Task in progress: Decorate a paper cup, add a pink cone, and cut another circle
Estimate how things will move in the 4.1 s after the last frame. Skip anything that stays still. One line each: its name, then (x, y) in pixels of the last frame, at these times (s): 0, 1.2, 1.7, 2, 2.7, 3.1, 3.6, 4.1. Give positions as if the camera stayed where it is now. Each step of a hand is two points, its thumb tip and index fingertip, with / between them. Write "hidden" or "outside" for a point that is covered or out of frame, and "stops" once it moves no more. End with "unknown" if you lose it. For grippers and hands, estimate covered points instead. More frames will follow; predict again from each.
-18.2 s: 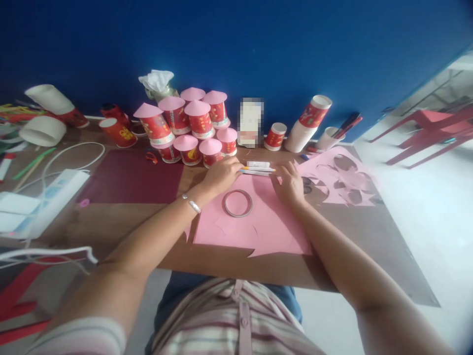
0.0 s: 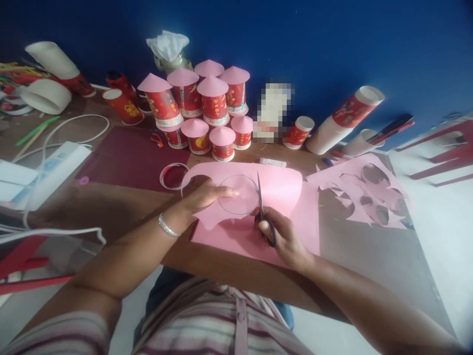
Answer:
pink paper with traced circle: (243, 192) (240, 190) (238, 189) (237, 188) (235, 188) (233, 188) stops
left hand: (229, 193)/(223, 191) (233, 190)/(202, 190) (228, 186)/(202, 179) (229, 187)/(208, 178) (228, 187)/(210, 179) (228, 187)/(207, 183) (226, 186)/(208, 183) (220, 186)/(204, 181)
right hand: (259, 220)/(252, 220) (259, 219)/(252, 221) (260, 219)/(251, 224) (260, 219)/(251, 224) (259, 221)/(251, 226) (259, 222)/(255, 230) stops

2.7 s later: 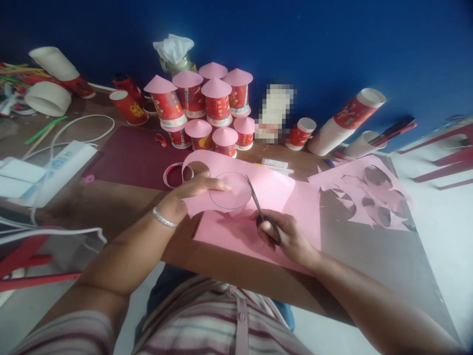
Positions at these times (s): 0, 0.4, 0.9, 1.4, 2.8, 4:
black-handled scissors: (261, 211) (261, 212) (261, 212) (260, 212) (258, 216) (278, 210)
pink paper with traced circle: (237, 187) (236, 187) (234, 188) (232, 188) (245, 170) (239, 171)
left hand: (230, 186)/(212, 178) (231, 186)/(210, 182) (228, 185)/(211, 182) (223, 186)/(207, 180) (253, 187)/(246, 173) (224, 183)/(226, 176)
right hand: (261, 219)/(253, 225) (261, 221)/(257, 229) (260, 220)/(258, 229) (259, 220)/(256, 229) (249, 221)/(248, 221) (286, 234)/(268, 224)

